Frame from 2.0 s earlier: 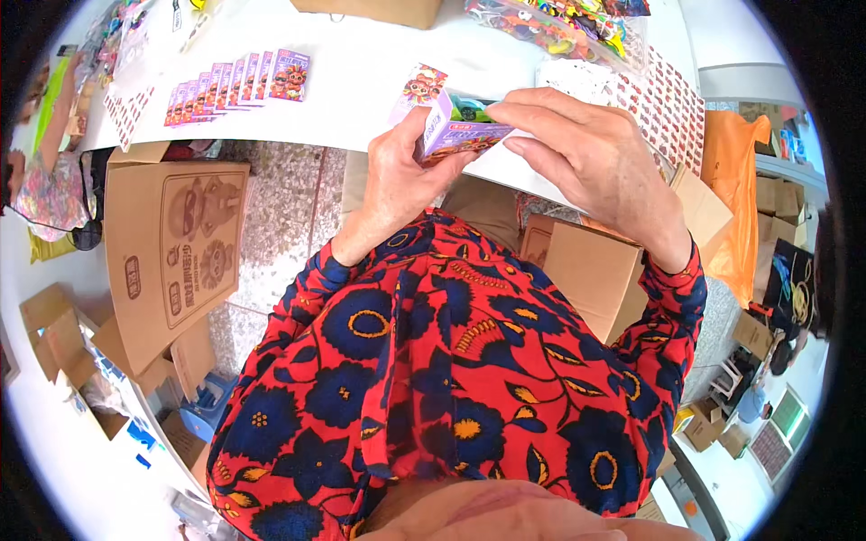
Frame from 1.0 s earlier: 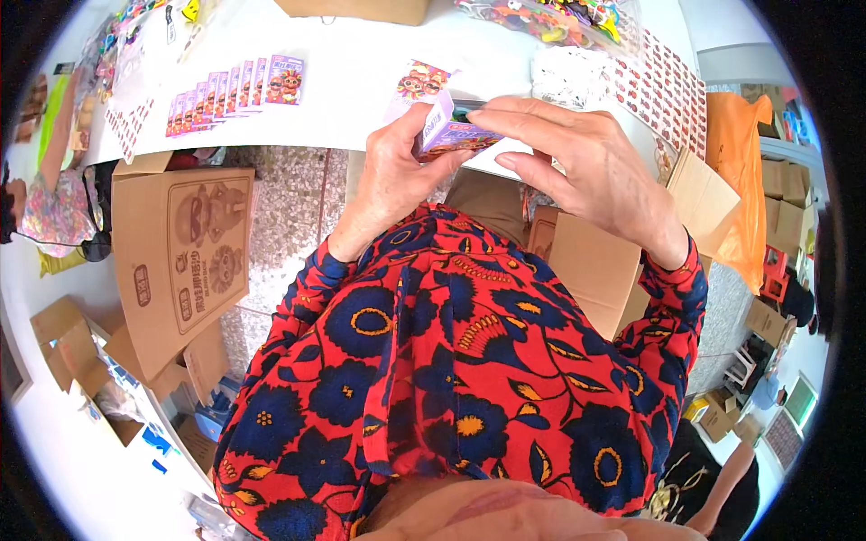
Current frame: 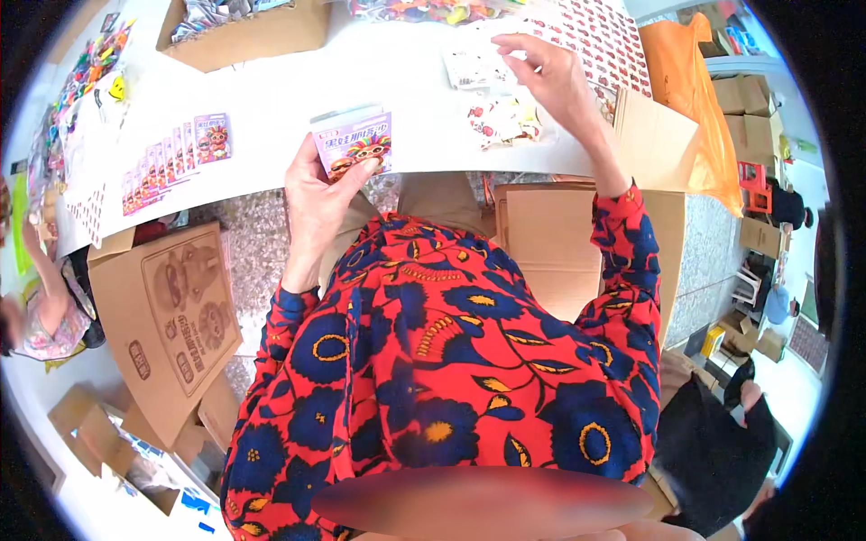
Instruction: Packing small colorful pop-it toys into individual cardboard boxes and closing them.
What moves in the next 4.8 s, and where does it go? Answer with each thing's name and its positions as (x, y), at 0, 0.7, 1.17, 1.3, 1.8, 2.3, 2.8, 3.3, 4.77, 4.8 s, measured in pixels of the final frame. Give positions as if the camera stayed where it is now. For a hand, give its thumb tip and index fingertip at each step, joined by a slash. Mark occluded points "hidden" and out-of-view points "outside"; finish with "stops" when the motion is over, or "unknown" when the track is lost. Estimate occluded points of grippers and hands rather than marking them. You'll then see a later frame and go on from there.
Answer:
purple cartoon toy box: (355, 145) (375, 147) (381, 148) (383, 150) (413, 151) (404, 150) (404, 156) (405, 156) (427, 162) (433, 162)
small white sticker: hidden (500, 50) (512, 52) (516, 46) (436, 111) hidden hidden hidden hidden hidden
left hand: (372, 163)/(353, 130) (389, 169)/(370, 133) (392, 167)/(375, 134) (395, 166)/(379, 134) (418, 170)/(405, 143) (412, 172)/(396, 142) (411, 172)/(396, 138) (411, 171)/(397, 142) (430, 182)/(421, 144) (435, 183)/(427, 143)
right hand: (508, 61)/(495, 41) (494, 59)/(498, 47) (506, 53)/(507, 44) (510, 50)/(509, 43) (454, 116)/(449, 108) (474, 92)/(459, 82) (506, 110)/(510, 98) (504, 118)/(512, 112) (510, 116)/(496, 103) (503, 123)/(488, 110)

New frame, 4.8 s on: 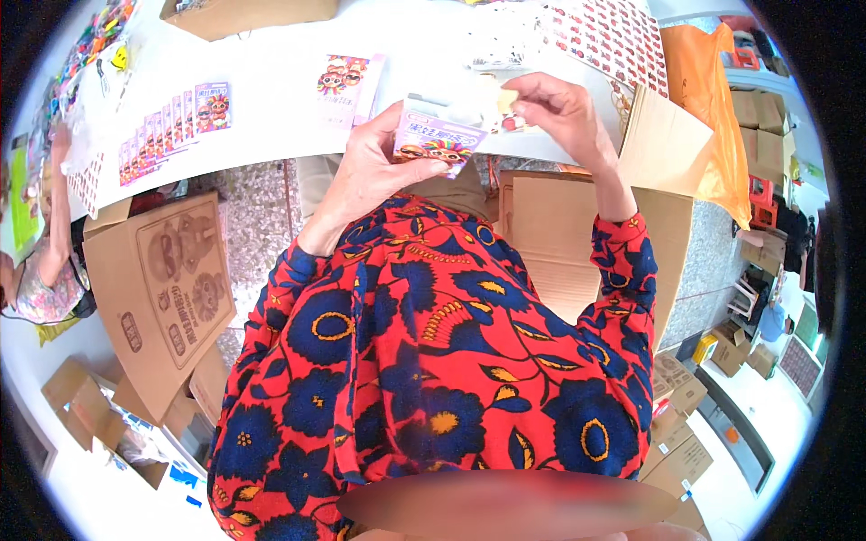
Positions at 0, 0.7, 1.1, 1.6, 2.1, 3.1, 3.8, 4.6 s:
purple cartoon toy box: (440, 139) (418, 143) (423, 145) (428, 138) (419, 130) (391, 111) (387, 107) (390, 122)
small yellow-backed sticker: (507, 100) hidden hidden hidden (425, 112) (396, 78) (385, 67) (387, 88)
left hand: (441, 162)/(435, 119) (427, 164)/(426, 136) (429, 165)/(430, 132) (433, 163)/(424, 122) (428, 160)/(419, 108) (403, 139)/(385, 93) (397, 132)/(367, 85) (383, 151)/(353, 89)
right hand: (516, 106)/(502, 91) (492, 136)/(475, 104) (503, 104)/(490, 95) (494, 98)/(479, 80) (476, 127)/(450, 109) (453, 106)/(444, 51) (417, 110)/(411, 50) (427, 123)/(412, 82)

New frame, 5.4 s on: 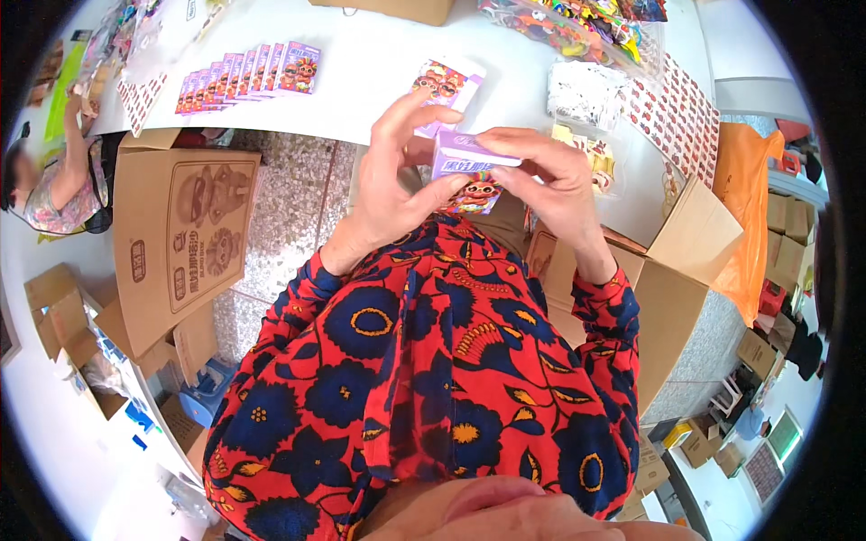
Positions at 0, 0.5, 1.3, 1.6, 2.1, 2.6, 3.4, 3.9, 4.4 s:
purple cartoon toy box: (471, 170) (457, 210) (460, 244) (457, 249) stops
left hand: (464, 170)/(445, 111) (451, 198)/(449, 168) (458, 213)/(458, 206) (457, 214)/(456, 213) (459, 223)/(455, 217) (462, 224)/(455, 221) (447, 222)/(458, 218) (454, 222)/(455, 218) (455, 230)/(463, 213)
right hand: (498, 174)/(487, 139) (480, 200)/(465, 174) (486, 220)/(471, 207) (483, 226)/(470, 211) (481, 230)/(471, 220) (484, 227)/(475, 223) (495, 234)/(482, 225) (481, 228)/(476, 221) (490, 224)/(486, 219)

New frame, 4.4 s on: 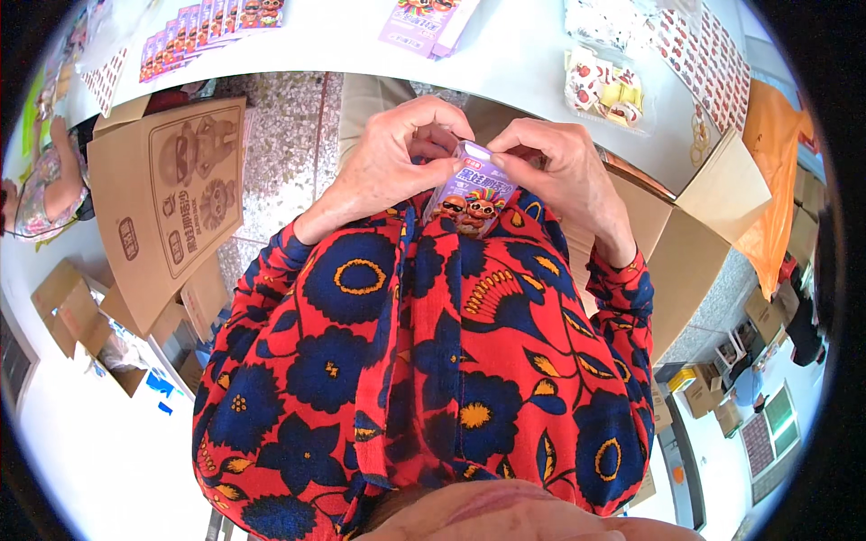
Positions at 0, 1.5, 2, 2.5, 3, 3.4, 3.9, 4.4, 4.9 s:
purple cartoon toy box: (471, 191) (483, 196) (487, 188) (483, 193) (477, 196) (474, 195) (462, 187) (458, 181) (329, 12)
left hand: (461, 165)/(469, 145) (472, 179)/(476, 156) (478, 192)/(469, 142) (467, 192)/(474, 142) (453, 192)/(480, 161) (441, 194)/(462, 151) (432, 193)/(443, 145) (431, 193)/(438, 144) (323, 19)/outside
right hand: (503, 157)/(498, 151) (493, 163)/(496, 150) (498, 161)/(502, 150) (495, 158)/(500, 150) (501, 162)/(495, 155) (501, 174)/(486, 161) (504, 184)/(492, 157) (497, 186)/(480, 167) (502, 125)/(494, 88)

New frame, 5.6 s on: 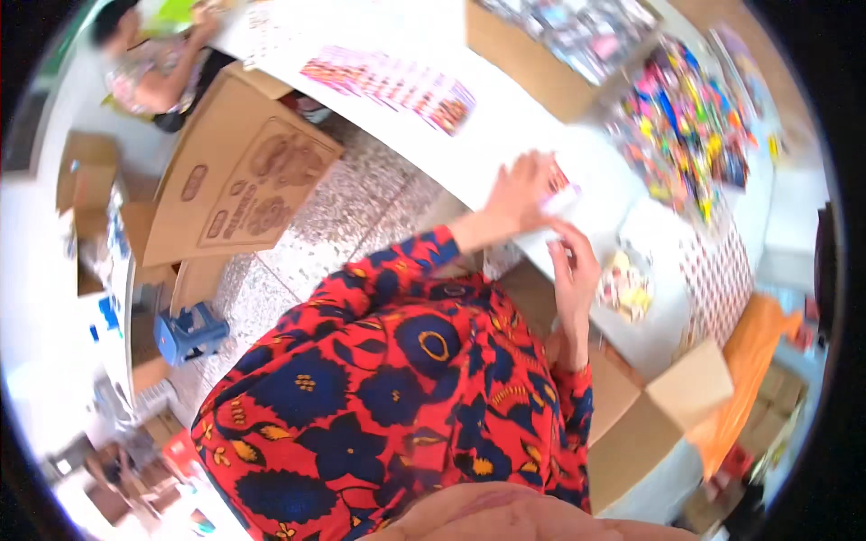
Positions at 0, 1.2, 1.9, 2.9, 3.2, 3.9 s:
purple cartoon toy box: (555, 185) (576, 213) (578, 246) (580, 270) (576, 256) (571, 256)
left hand: (552, 216)/(547, 154) (561, 226)/(554, 168) (554, 255)/(575, 206) (559, 302)/(573, 257) (556, 278)/(565, 230) (556, 267)/(566, 232)
right hand: (554, 245)/(555, 226) (553, 226)/(585, 199) (566, 249)/(587, 227) (580, 261)/(605, 227) (581, 277)/(599, 256) (557, 264)/(566, 255)

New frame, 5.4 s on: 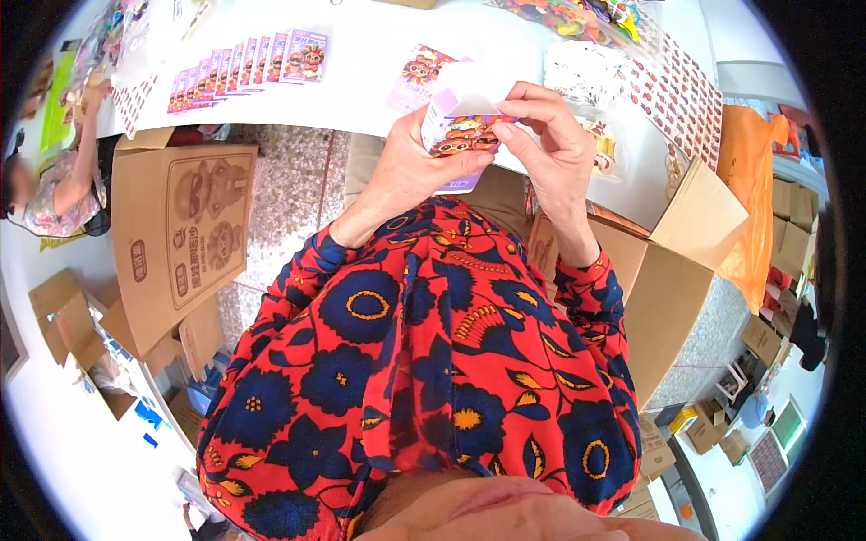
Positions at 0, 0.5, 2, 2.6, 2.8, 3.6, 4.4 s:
purple cartoon toy box: (467, 133) (471, 160) (463, 161) (460, 162) (454, 158) (386, 90) (378, 84)
left hand: (487, 159)/(480, 123) (491, 190)/(496, 153) (484, 175)/(490, 154) (479, 174)/(485, 151) (474, 167)/(480, 141) (409, 106)/(408, 77) (393, 101)/(391, 80)
right hand: (496, 135)/(502, 105) (498, 150)/(479, 108) (515, 139)/(482, 109) (512, 145)/(494, 127) (493, 130)/(482, 116) outside outside

